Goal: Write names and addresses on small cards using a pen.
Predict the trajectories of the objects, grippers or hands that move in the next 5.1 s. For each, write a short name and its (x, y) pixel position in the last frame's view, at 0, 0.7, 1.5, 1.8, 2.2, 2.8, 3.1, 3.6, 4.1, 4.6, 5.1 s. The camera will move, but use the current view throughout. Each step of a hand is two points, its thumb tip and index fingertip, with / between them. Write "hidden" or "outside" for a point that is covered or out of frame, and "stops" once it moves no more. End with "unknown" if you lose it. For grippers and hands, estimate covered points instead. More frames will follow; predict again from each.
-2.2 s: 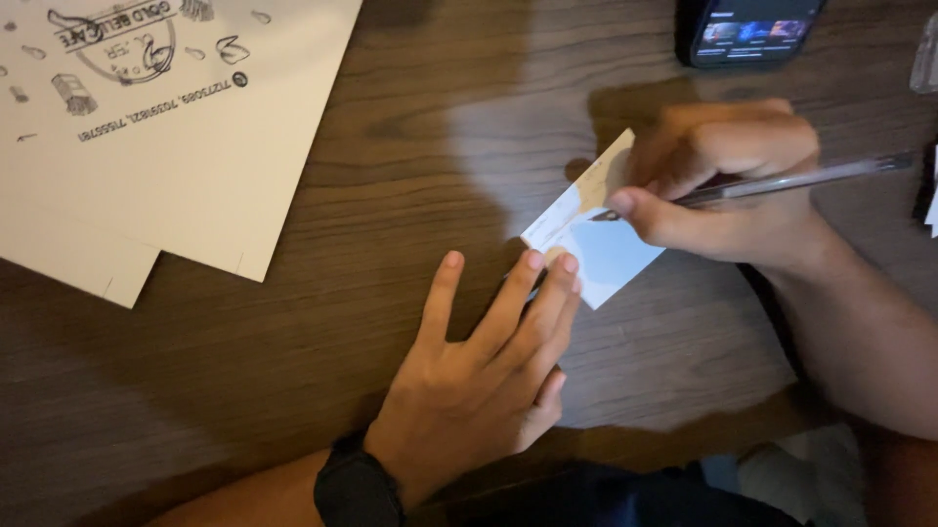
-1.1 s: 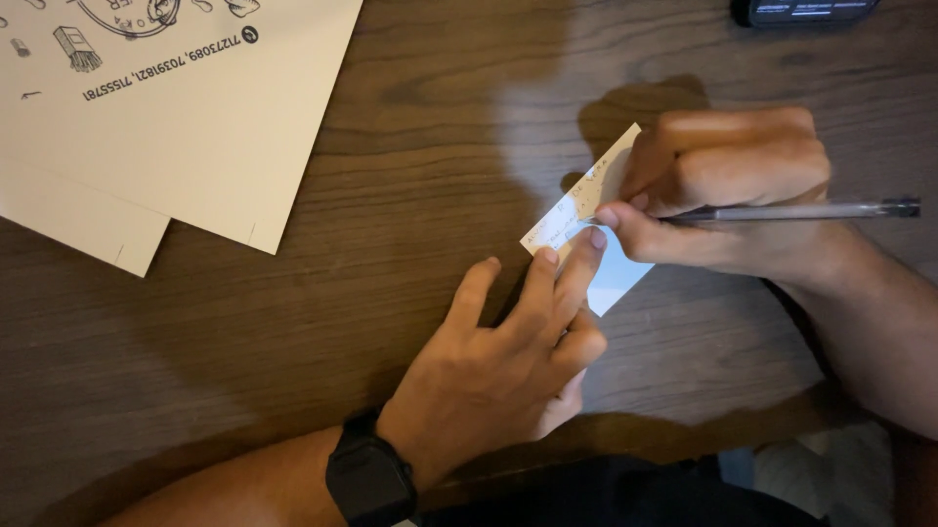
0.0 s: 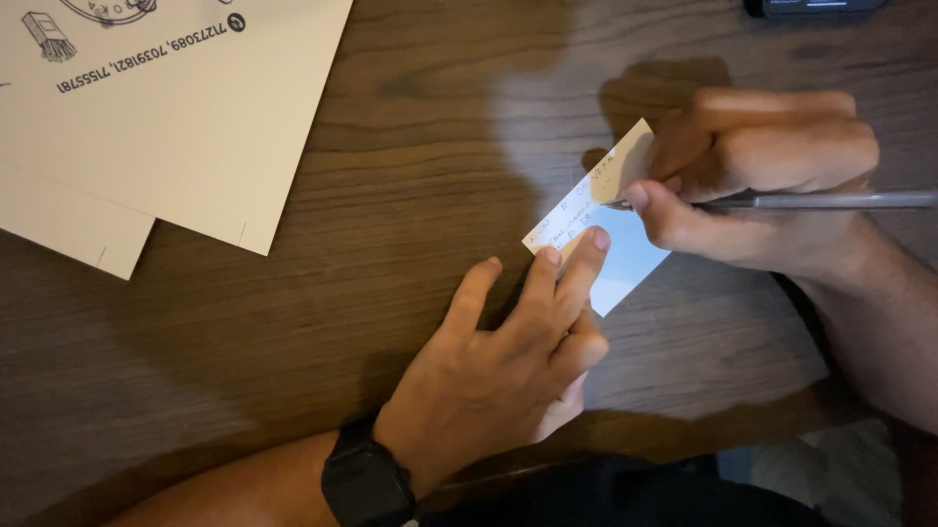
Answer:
clear ballpoint pen: (777, 201) (777, 192) (783, 190) (785, 189) (785, 188) (792, 161) (802, 145) (815, 174) (757, 238) (736, 231) (728, 235)
small white card: (613, 234) (612, 233) (612, 233) (613, 234) (613, 235) (614, 251) (620, 259) (629, 257) (622, 254) (610, 232) (603, 222)
left hand: (578, 353)/(567, 323) (582, 356)/(566, 320) (580, 354)/(568, 321) (579, 356)/(570, 319) (582, 356)/(569, 322) (592, 362)/(586, 305) (584, 349)/(590, 298) (582, 367)/(594, 300) (573, 361)/(590, 302) (559, 340)/(583, 279) (564, 329)/(580, 268)
right hand: (617, 189)/(696, 215) (616, 189)/(696, 210) (622, 179)/(694, 205) (626, 175)/(711, 205) (630, 171)/(713, 201) (643, 148)/(712, 165) (633, 166)/(701, 132) (673, 139)/(722, 152) (623, 249)/(692, 261) (609, 234)/(679, 242) (595, 235)/(662, 247)

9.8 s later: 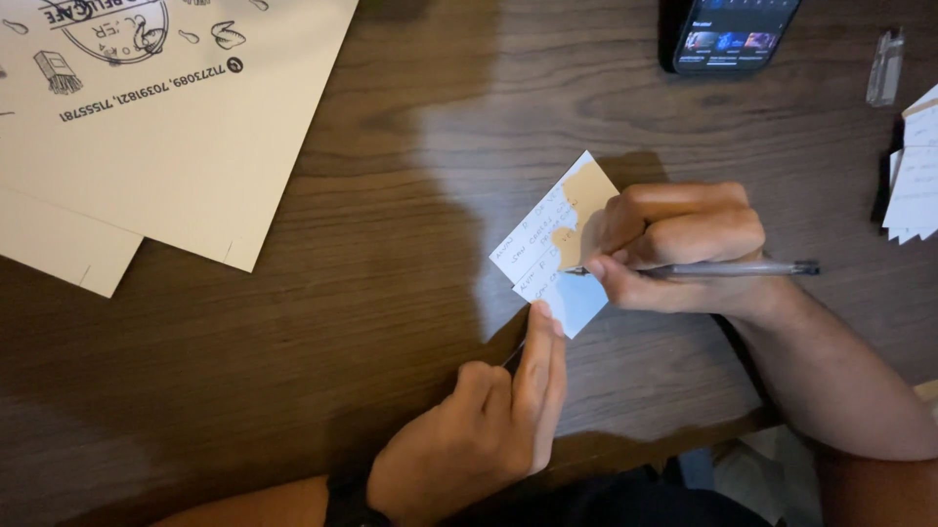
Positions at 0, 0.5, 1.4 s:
clear ballpoint pen: (692, 269) (698, 264) (712, 251)
right hand: (584, 263)/(639, 278) (587, 256)/(647, 271) (595, 243)/(662, 265)

